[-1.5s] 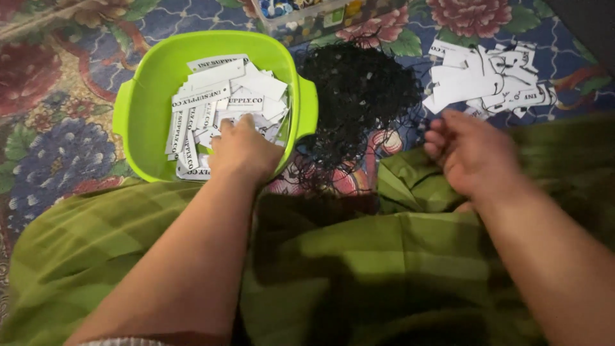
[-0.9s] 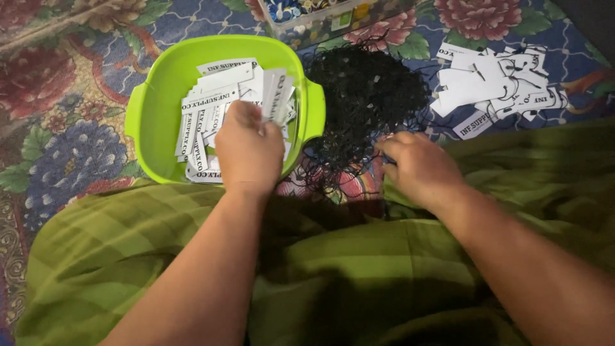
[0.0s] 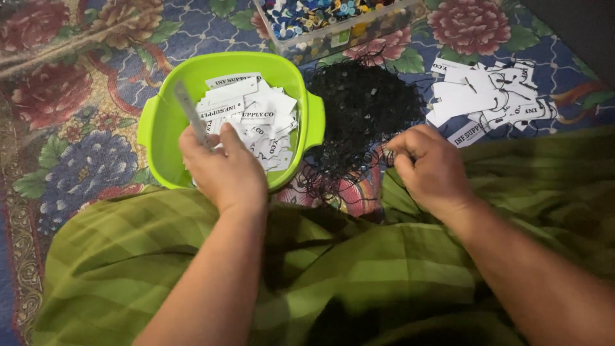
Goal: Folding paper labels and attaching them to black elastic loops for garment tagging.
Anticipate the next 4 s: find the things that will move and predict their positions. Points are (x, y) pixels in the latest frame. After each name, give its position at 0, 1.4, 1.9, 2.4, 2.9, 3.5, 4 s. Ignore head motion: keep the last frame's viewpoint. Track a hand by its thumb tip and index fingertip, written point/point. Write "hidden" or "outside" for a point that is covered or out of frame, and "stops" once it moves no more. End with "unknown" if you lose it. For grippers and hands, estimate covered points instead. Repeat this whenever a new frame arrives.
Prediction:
white printed paper label: (191, 113) (343, 152) (335, 146) (345, 154) (348, 136) (353, 133) (353, 132)
black elastic loop: (386, 156) hidden (358, 177) (378, 155) (366, 119) (372, 113) (373, 114)
left hand: (225, 127)/(202, 125) (354, 175)/(356, 181) (344, 162)/(349, 180) (347, 166)/(349, 147) (346, 156)/(351, 123) (352, 157)/(356, 121) (352, 157)/(355, 122)
right hand: (401, 157)/(390, 149) (360, 203)/(331, 164) (367, 180)/(358, 180) (387, 143)/(378, 123) (384, 128)/(379, 111) (392, 119)/(387, 108) (395, 124)/(388, 113)

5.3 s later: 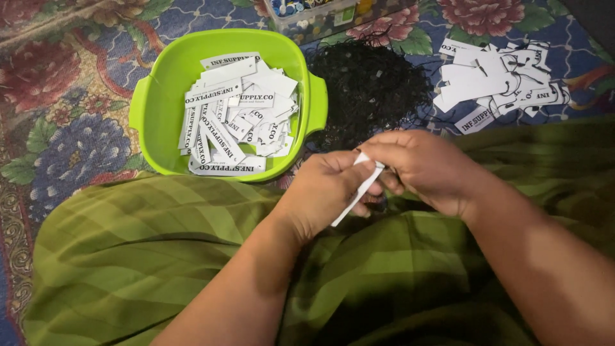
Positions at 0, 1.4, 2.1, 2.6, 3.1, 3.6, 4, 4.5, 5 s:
white printed paper label: (358, 189) (341, 184) (343, 177) (350, 160) (345, 176) (342, 190) (345, 179) (341, 187) (343, 194)
black elastic loop: (382, 170) (359, 156) (358, 147) (358, 144) (357, 147) (366, 155) (363, 147) (352, 153) (363, 152)
left hand: (371, 163)/(378, 174) (345, 141)/(350, 163) (341, 147)/(351, 158) (354, 155)/(347, 149) (355, 161)/(341, 142) (362, 163)/(357, 154) (347, 143)/(357, 155) (364, 158)/(359, 157) (366, 160)/(359, 149)
right hand: (365, 145)/(362, 166) (359, 156)/(350, 157) (362, 155)/(358, 157) (365, 146)/(354, 148) (363, 149)/(361, 162) (365, 157)/(361, 159) (366, 154)/(360, 153) (367, 154)/(359, 156) (365, 160)/(361, 161)

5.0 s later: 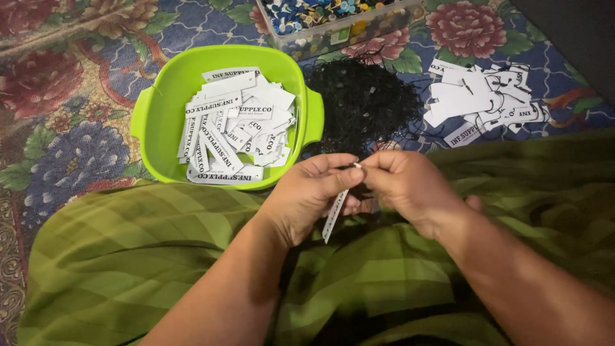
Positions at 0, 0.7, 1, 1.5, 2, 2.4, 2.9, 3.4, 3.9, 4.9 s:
white printed paper label: (337, 206) (368, 194) (355, 202) (341, 192) (426, 120) (437, 126) stops
left hand: (360, 173)/(353, 162) (359, 167)/(360, 158) (363, 172)/(355, 161) (346, 160)/(339, 162) (273, 163)/(260, 140) (249, 154)/(248, 142) (247, 151)/(251, 152) (223, 163)/(223, 169) (220, 154)/(226, 157) (302, 140)/(296, 116)
right hand: (358, 173)/(354, 173) (369, 167)/(365, 170) (358, 171)/(355, 174) (354, 176)/(350, 179) (469, 114)/(461, 113) (397, 165)/(393, 142) (386, 176)/(380, 166) (390, 170)/(384, 164) (391, 167)/(391, 175) (369, 163)/(363, 167)

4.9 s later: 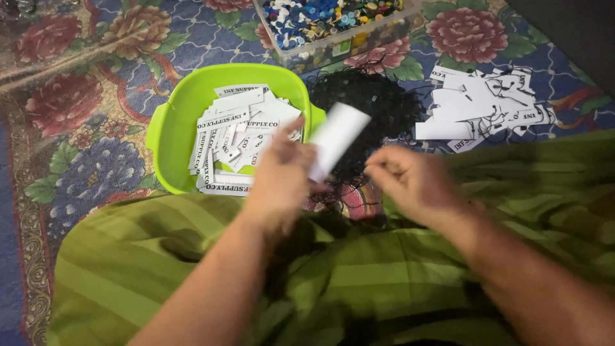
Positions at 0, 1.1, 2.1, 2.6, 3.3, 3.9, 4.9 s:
white printed paper label: (336, 140) (368, 172) (370, 188) (341, 178) (346, 183) (349, 186) (350, 180)
black elastic loop: hidden hidden (405, 145) (395, 153) (383, 164) (369, 181) hidden
left hand: (308, 147)/(302, 123) (352, 173)/(357, 171) (350, 196)/(354, 188) (319, 185)/(323, 180) (327, 186)/(329, 176) (349, 185)/(352, 178) (346, 183)/(352, 177)
right hand: (376, 167)/(369, 171) (419, 169)/(417, 179) (427, 124)/(428, 130) (434, 165)/(443, 176) (396, 159)/(389, 153) (368, 189)/(368, 195) (356, 192)/(359, 195)

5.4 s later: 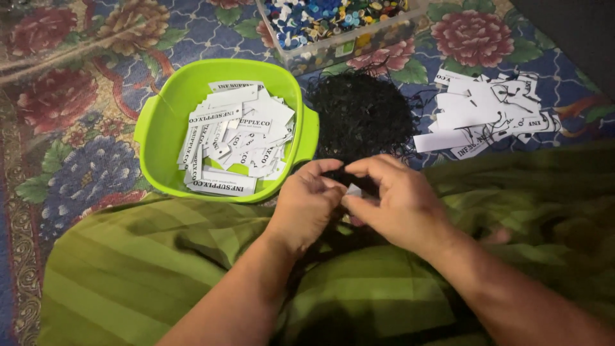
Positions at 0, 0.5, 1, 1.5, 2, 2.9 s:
white printed paper label: (353, 192) (361, 211) (331, 189) (339, 205) (348, 204) (341, 203)
black elastic loop: hidden (370, 182) (336, 154) (348, 171) (362, 171) (354, 170)
left hand: (342, 191)/(338, 166) (376, 203)/(375, 172) (334, 163)/(340, 160) (354, 175)/(358, 179) (352, 176)/(360, 178) (347, 174)/(350, 168)
right hand: (350, 204)/(346, 180) (363, 164)/(359, 168) (414, 171)/(417, 174) (354, 178)/(346, 168) (366, 176)/(362, 178) (347, 180)/(344, 178)

